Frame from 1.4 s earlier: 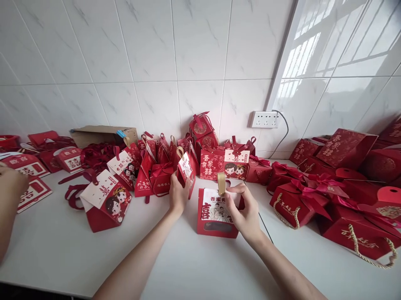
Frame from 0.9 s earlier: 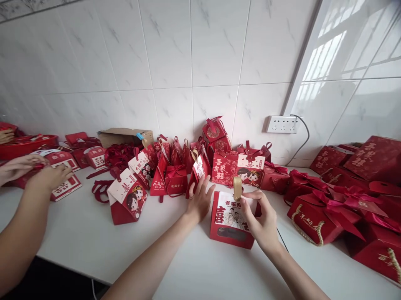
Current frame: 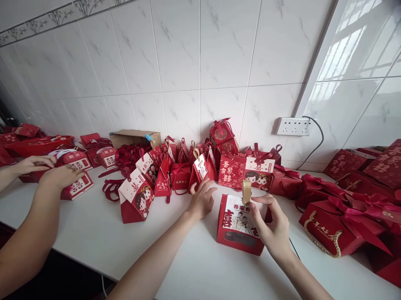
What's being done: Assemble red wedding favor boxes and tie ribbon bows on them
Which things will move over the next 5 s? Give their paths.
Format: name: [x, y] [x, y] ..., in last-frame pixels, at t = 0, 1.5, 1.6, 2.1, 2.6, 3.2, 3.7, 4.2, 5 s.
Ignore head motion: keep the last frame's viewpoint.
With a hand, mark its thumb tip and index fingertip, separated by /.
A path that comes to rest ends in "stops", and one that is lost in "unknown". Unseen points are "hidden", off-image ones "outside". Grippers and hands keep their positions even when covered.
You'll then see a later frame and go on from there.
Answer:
left hand: [208, 194]/[216, 190] [237, 201]/[248, 198] [238, 201]/[247, 198] [238, 199]/[248, 197] [239, 201]/[250, 198] [238, 201]/[252, 195] [240, 201]/[249, 193] [241, 201]/[239, 187] [240, 200]/[240, 201]
right hand: [251, 204]/[252, 204] [247, 202]/[247, 205] [247, 203]/[248, 205] [247, 202]/[248, 206] [247, 203]/[251, 209] [250, 204]/[250, 207] [249, 204]/[250, 207] [248, 203]/[250, 207] [257, 207]/[269, 216]

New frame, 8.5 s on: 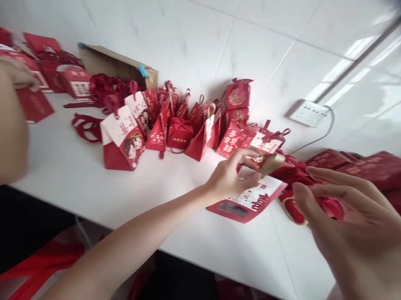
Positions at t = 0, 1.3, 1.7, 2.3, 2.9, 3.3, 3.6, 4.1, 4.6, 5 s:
red window favor box with white card and gold loop: [247, 198] [246, 195] [247, 195] [244, 195] [248, 196] [252, 186] [260, 171] [254, 177] [255, 168] [252, 165]
left hand: [261, 177]/[259, 158] [258, 174]/[254, 156] [256, 173]/[253, 157] [257, 172]/[253, 157] [256, 169]/[249, 157] [227, 199]/[223, 164] [250, 181]/[241, 148] [247, 200]/[241, 163] [245, 181]/[233, 159] [232, 157]/[231, 161]

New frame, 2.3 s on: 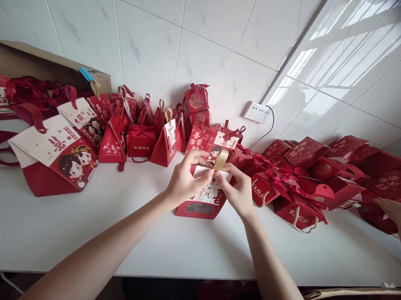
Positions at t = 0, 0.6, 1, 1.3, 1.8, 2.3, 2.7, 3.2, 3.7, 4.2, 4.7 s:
red window favor box with white card and gold loop: [203, 195] [206, 195] [212, 185] [219, 169] [216, 175] [214, 168] [213, 164] [210, 166] [210, 164] [213, 166] [214, 167]
left hand: [212, 171]/[207, 158] [210, 169]/[204, 159] [192, 203]/[187, 169] [210, 180]/[199, 151] [210, 199]/[201, 165] [203, 182]/[194, 162] [191, 161]/[194, 164] [192, 161]/[191, 161] [183, 156]/[191, 156] [194, 174]/[194, 155] [196, 176]/[191, 150]
right hand: [213, 172]/[213, 174] [218, 176]/[219, 169] [229, 172]/[224, 168] [241, 167]/[238, 161] [235, 173]/[234, 165] [236, 170]/[230, 165] [232, 167]/[226, 166] [233, 166]/[227, 166] [231, 172]/[226, 168] [232, 176]/[235, 176] [234, 175]/[234, 170]

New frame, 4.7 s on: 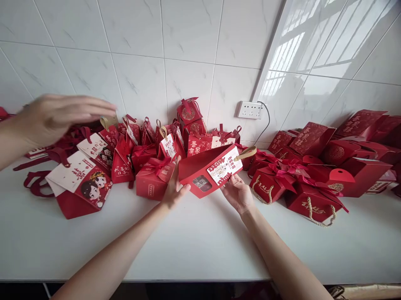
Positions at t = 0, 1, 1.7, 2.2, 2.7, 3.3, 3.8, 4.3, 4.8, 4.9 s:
red window favor box with white card and gold loop: [209, 171] [217, 184] [217, 183] [216, 180] [211, 173] [215, 167] [214, 169] [226, 181] stops
left hand: [192, 182]/[186, 159] [200, 208]/[189, 176] [200, 205]/[190, 174] [195, 197]/[188, 169] [191, 188]/[190, 167] [195, 184]/[189, 167] [197, 190]/[190, 167] [204, 201]/[196, 173] stops
right hand: [229, 175]/[229, 170] [237, 169]/[229, 163] [238, 168]/[229, 162] [235, 170]/[230, 162] [235, 174]/[231, 164] [238, 167]/[227, 161] [228, 173]/[229, 171] [229, 173]/[223, 169] [228, 177]/[224, 170] [229, 178]/[225, 171]

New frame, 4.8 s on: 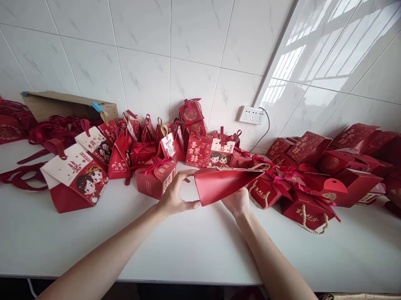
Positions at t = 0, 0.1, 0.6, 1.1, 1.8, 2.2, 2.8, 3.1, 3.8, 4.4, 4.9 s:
red window favor box with white card and gold loop: [222, 183] [222, 183] [215, 173] [213, 170] [209, 168] [216, 178] [205, 174] [207, 174] [216, 174] [219, 184] [209, 173]
left hand: [201, 200]/[195, 173] [201, 200]/[194, 173] [197, 195]/[190, 171] [192, 186]/[186, 168] [185, 174]/[186, 168] [194, 197]/[190, 169] [183, 168]/[184, 176] [188, 171]/[185, 174] [191, 182]/[194, 174] [203, 207]/[192, 174] [178, 167]/[182, 166]
right hand: [227, 180]/[223, 172] [227, 181]/[224, 173] [232, 173]/[228, 170] [234, 173]/[226, 167] [228, 176]/[221, 171] [225, 181]/[227, 177] [224, 171]/[217, 178] [228, 170]/[223, 181] [236, 170]/[227, 168] [224, 180]/[222, 170] [232, 173]/[220, 168]

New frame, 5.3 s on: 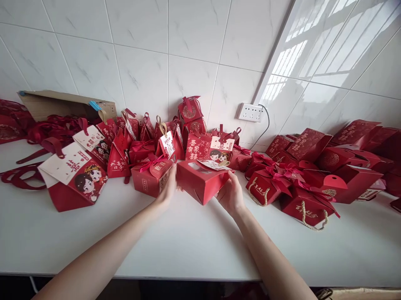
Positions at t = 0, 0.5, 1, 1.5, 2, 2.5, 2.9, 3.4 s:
red window favor box with white card and gold loop: [202, 179] [209, 183] [201, 195] [203, 199] [222, 178] [217, 182] [220, 179] [221, 182]
right hand: [226, 170]/[217, 168] [226, 174]/[218, 175] [219, 183]/[214, 179] [217, 179]/[212, 178] [244, 168]/[238, 166] [244, 170]/[239, 161] [246, 170]/[237, 167] [243, 168]/[234, 168]

